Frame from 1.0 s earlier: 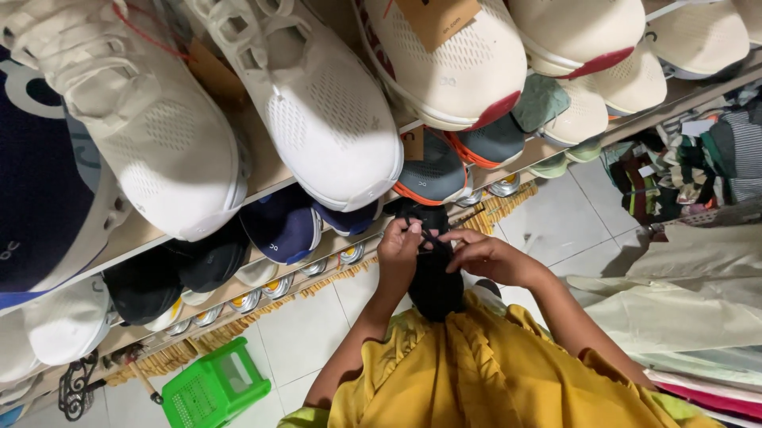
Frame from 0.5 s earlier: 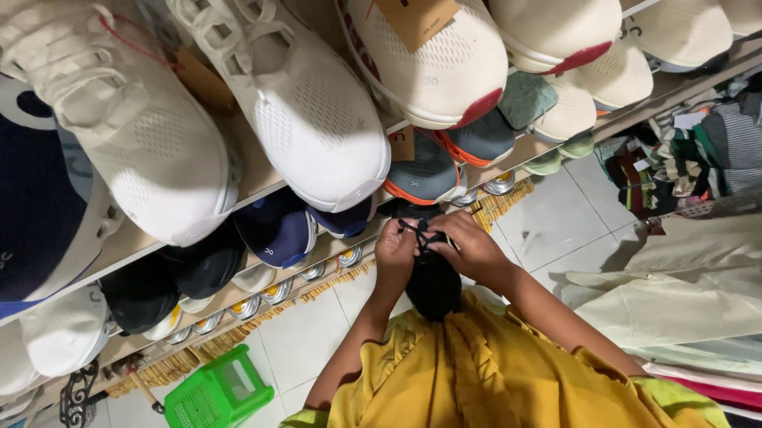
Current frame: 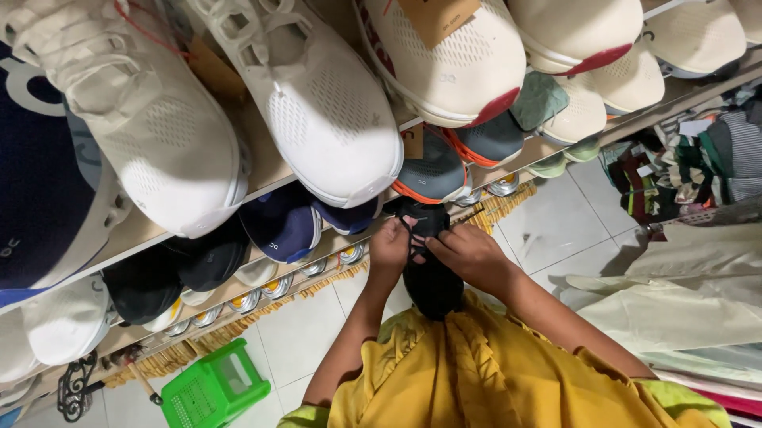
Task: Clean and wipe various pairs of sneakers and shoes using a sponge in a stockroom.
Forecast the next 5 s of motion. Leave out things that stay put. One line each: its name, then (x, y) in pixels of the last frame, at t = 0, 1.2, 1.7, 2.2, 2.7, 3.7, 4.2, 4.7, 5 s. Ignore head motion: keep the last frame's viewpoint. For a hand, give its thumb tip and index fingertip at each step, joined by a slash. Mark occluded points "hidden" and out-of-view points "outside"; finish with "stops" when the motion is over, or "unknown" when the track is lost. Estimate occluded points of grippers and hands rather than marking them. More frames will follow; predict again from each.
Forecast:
black sneaker: (431, 266) (428, 257) (430, 257) (433, 264) (433, 266) (436, 263) (429, 259) (417, 258) (408, 249)
gray-green sponge: (538, 101) (538, 101) (538, 101) (538, 101) (538, 101) (538, 101) (538, 101) (538, 101) (549, 146)
left hand: (406, 221)/(416, 221) (367, 235)/(377, 239) (381, 227)/(392, 232) (427, 231)/(431, 223) (420, 229)/(417, 211) (428, 231)/(423, 225) (399, 234)/(396, 232) (413, 269)/(393, 248) (402, 261)/(406, 253)
right hand: (443, 257)/(430, 242) (486, 218)/(480, 214) (467, 226)/(460, 225) (442, 227)/(438, 221) (434, 239)/(428, 232) (441, 222)/(438, 229) (452, 216)/(447, 217) (525, 147)/(545, 126) (492, 98)/(517, 60)

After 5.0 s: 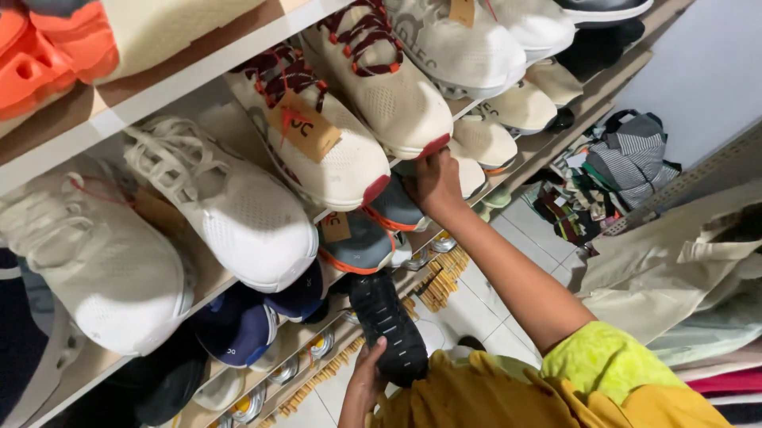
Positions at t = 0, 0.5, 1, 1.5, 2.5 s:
black sneaker: (386, 325) (409, 336) (461, 308) (548, 352) (609, 408)
gray-green sponge: (455, 205) (491, 251) (505, 304) (616, 319) (729, 327)
left hand: (382, 339)/(386, 329) (400, 361)/(420, 358) (437, 338)/(467, 325) (507, 374)/(560, 355) outside/(608, 408)
right hand: (407, 180)/(413, 149) (494, 266)/(506, 239) (504, 330)/(511, 296) (595, 350)/(595, 339) (701, 338)/(717, 320)

